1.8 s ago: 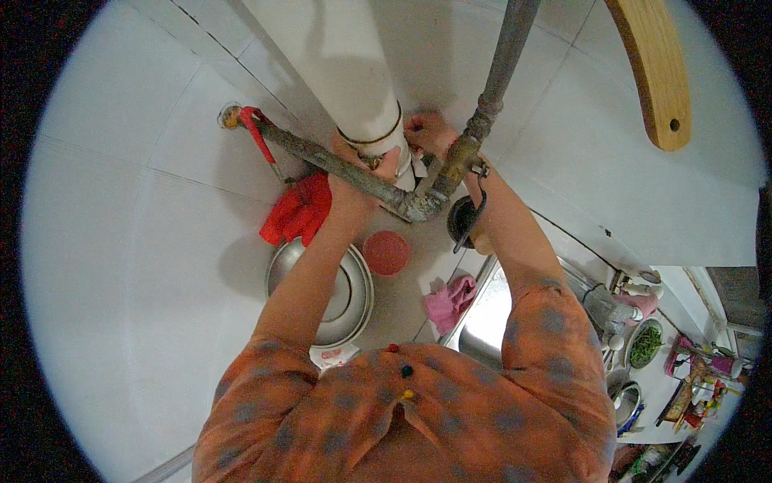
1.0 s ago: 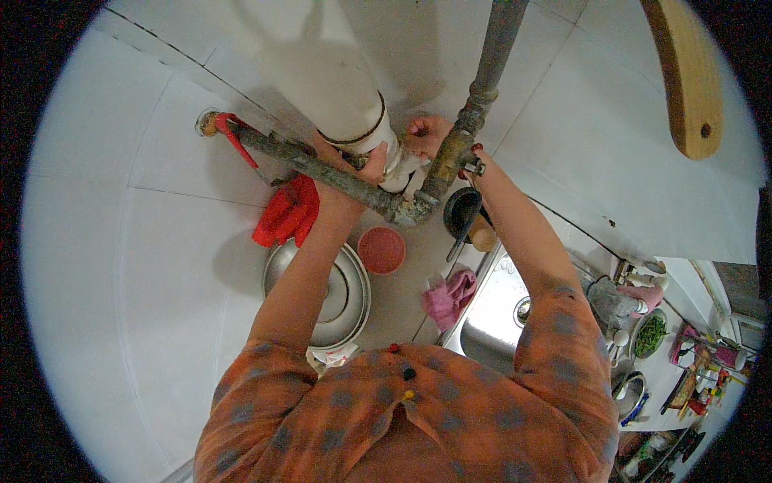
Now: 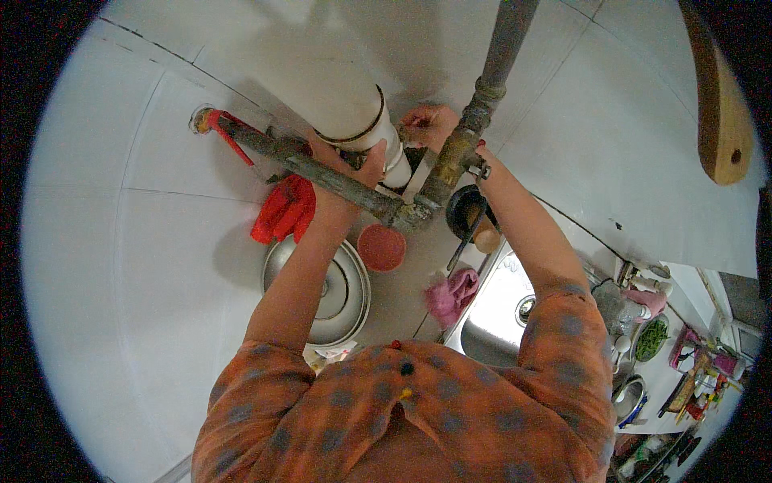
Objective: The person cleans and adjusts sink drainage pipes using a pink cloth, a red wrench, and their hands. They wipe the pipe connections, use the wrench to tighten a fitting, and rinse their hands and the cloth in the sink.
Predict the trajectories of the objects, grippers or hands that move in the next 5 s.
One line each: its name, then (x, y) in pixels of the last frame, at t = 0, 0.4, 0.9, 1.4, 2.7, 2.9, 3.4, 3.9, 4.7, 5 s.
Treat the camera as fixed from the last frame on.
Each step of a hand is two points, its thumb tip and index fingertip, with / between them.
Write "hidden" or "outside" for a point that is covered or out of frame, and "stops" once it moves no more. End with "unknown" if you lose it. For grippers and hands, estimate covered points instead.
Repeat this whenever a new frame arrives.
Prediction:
small gray scouring rag: (404, 130) hidden hidden hidden (381, 177) (409, 167) (380, 151) (390, 171) (377, 151) (383, 155)
left hand: (381, 146)/(326, 117) (382, 145)/(328, 113) (386, 139)/(340, 106) (385, 143)/(333, 111) (375, 130)/(333, 103) (364, 115)/(345, 90) (347, 112)/(340, 97) (337, 103)/(347, 92) (334, 114)/(355, 93) (374, 125)/(364, 108)
right hand: (404, 124)/(400, 123) (386, 122)/(379, 117) (381, 113)/(381, 112) (393, 120)/(391, 117) (382, 168)/(389, 165) (412, 161)/(414, 158) (396, 140)/(401, 134) (394, 169)/(399, 166) (389, 148)/(391, 148) (389, 150)/(390, 148)

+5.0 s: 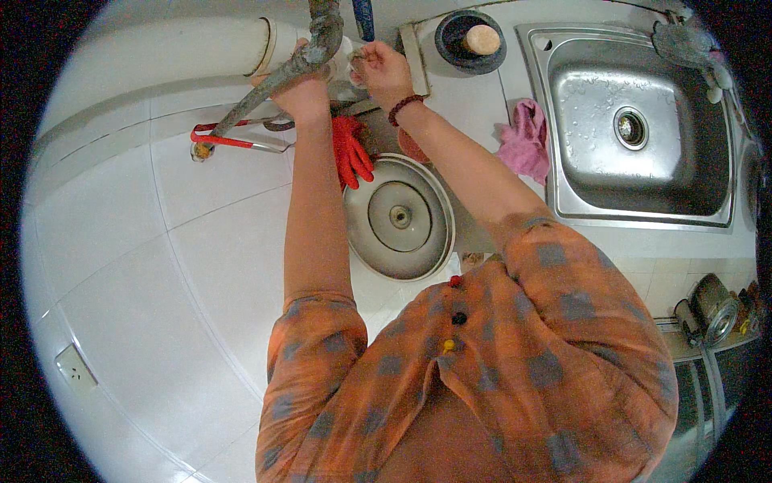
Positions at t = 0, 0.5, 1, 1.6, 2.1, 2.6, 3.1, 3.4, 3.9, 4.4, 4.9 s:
small gray scouring rag: (353, 68) (349, 55) (384, 45) (352, 59) (353, 57) (388, 68) (390, 61) (391, 62) (384, 66) (400, 61) hidden
left hand: (316, 54)/(302, 52) (311, 60)/(291, 56) (294, 61)/(288, 50) (278, 77)/(276, 64) (297, 73)/(271, 71) (362, 83)/(331, 69) (363, 66)/(335, 61) (365, 69)/(340, 65) (364, 66)/(340, 63) (367, 66)/(345, 63) (370, 65)/(348, 64)
right hand: (351, 60)/(355, 60) (359, 47)/(358, 44) (380, 49)/(385, 49) (356, 55)/(357, 52) (368, 52)/(370, 52) (392, 68)/(395, 65) (393, 59)/(395, 56) (391, 56)/(395, 60) (392, 62)/(395, 61) (402, 62)/(407, 62) (405, 50)/(403, 42)

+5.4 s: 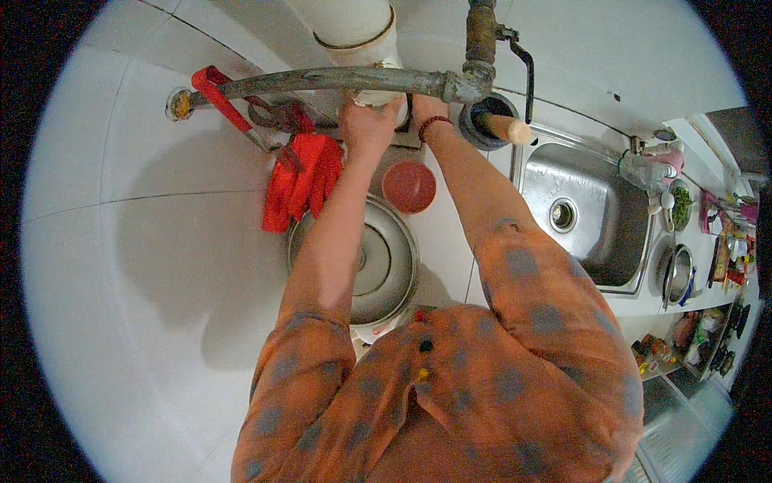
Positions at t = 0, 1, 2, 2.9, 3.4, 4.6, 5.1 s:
left hand: (399, 102)/(372, 90) (399, 101)/(361, 87) (416, 177)/(410, 178) (390, 162)/(389, 160) (401, 155)/(396, 145) (405, 146)/(405, 147) (409, 146)/(408, 147)
right hand: (416, 101)/(417, 95) (413, 132)/(415, 127) (413, 139)/(411, 137) (418, 127)/(414, 124) (419, 110)/(420, 110) stops

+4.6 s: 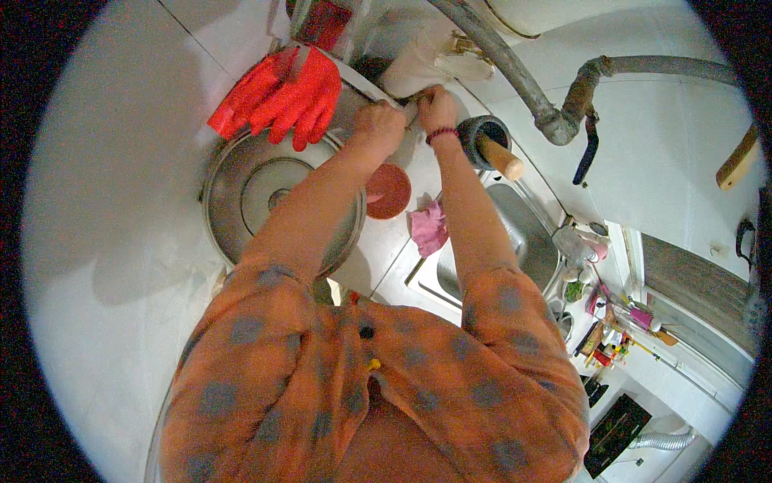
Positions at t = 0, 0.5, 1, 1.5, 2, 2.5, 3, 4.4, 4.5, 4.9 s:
small gray scouring rag: (417, 99) (414, 99) (402, 104) (401, 107) (413, 104) hidden hidden hidden (420, 98) (421, 118)
right hand: (422, 94)/(423, 96) (421, 93)/(424, 92) (407, 110)/(408, 110) (401, 119)/(401, 117) (417, 106)/(419, 103) (435, 88)/(435, 90) (430, 82)/(430, 82) (432, 81)/(430, 83) (427, 91)/(426, 94) (420, 130)/(430, 123)

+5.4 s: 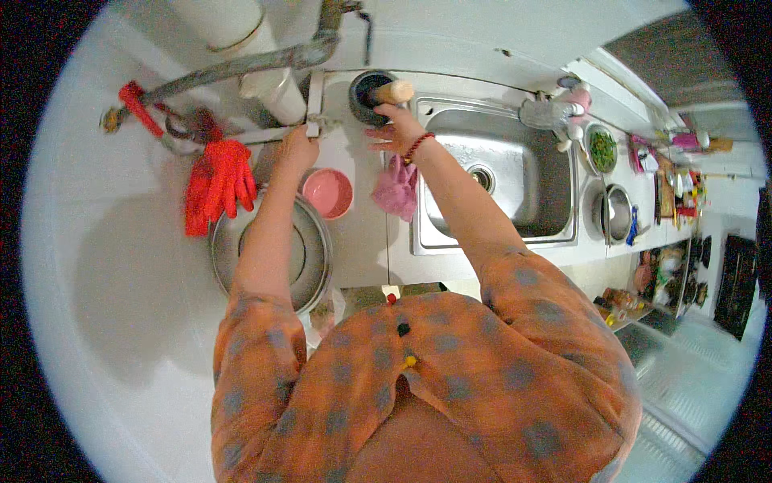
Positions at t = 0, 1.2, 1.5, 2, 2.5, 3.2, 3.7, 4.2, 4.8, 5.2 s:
dark stone mortar with wooden pestle: (375, 97) (545, 238) (586, 268) (587, 248) (593, 245) hidden hidden hidden hidden hidden
small gray scouring rag: (327, 124) (327, 124) (327, 124) (327, 124) (327, 124) (330, 125) (326, 80) (328, 85) (313, 74) (314, 78)
left hand: (312, 138)/(308, 126) (399, 137)/(396, 118) (400, 151)/(396, 129) (383, 160)/(379, 147) (389, 172)/(379, 160) (389, 139)/(368, 123) stops
right hand: (377, 104)/(376, 107) (543, 253)/(542, 243) (580, 275)/(580, 270) (593, 252)/(586, 245) (597, 262)/(587, 257) (338, 127)/(328, 117) (327, 84)/(330, 79) (329, 96)/(328, 94) (318, 77)/(315, 75) (317, 79)/(315, 77)

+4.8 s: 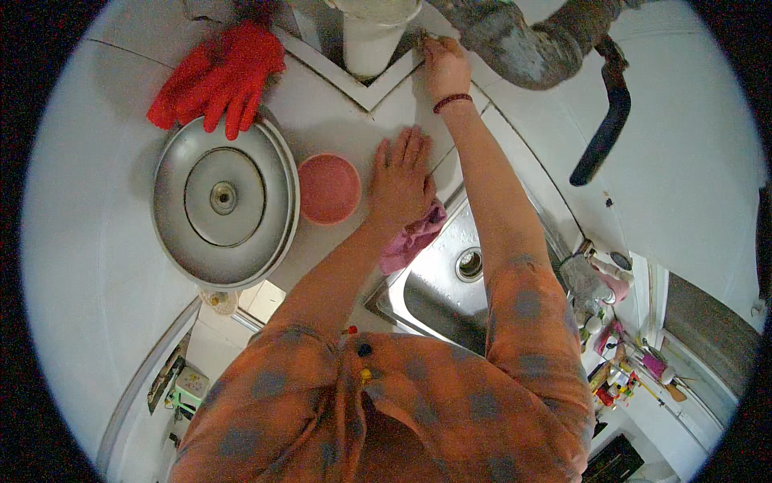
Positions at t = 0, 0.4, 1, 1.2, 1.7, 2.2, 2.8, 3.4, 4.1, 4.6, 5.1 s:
small gray scouring rag: (426, 42) (423, 46) (418, 50) (422, 39) (431, 39) (425, 45) (418, 53) (437, 56) (440, 58) (437, 51) (437, 60)
left hand: (430, 177)/(426, 139) (431, 176)/(426, 139) (397, 98)/(398, 79) (395, 107)/(395, 94) (395, 101)/(397, 87) (398, 101)/(395, 90) (390, 104)/(394, 88) (387, 105)/(403, 79) stops
right hand: (428, 50)/(427, 44) (425, 51)/(425, 46) (414, 67)/(412, 61) (422, 51)/(420, 45) (431, 48)/(434, 45) (433, 54)/(436, 51) (416, 57)/(422, 52) (440, 58)/(446, 54) (445, 63)/(446, 55) (440, 59)/(439, 50) (439, 76)/(441, 65)

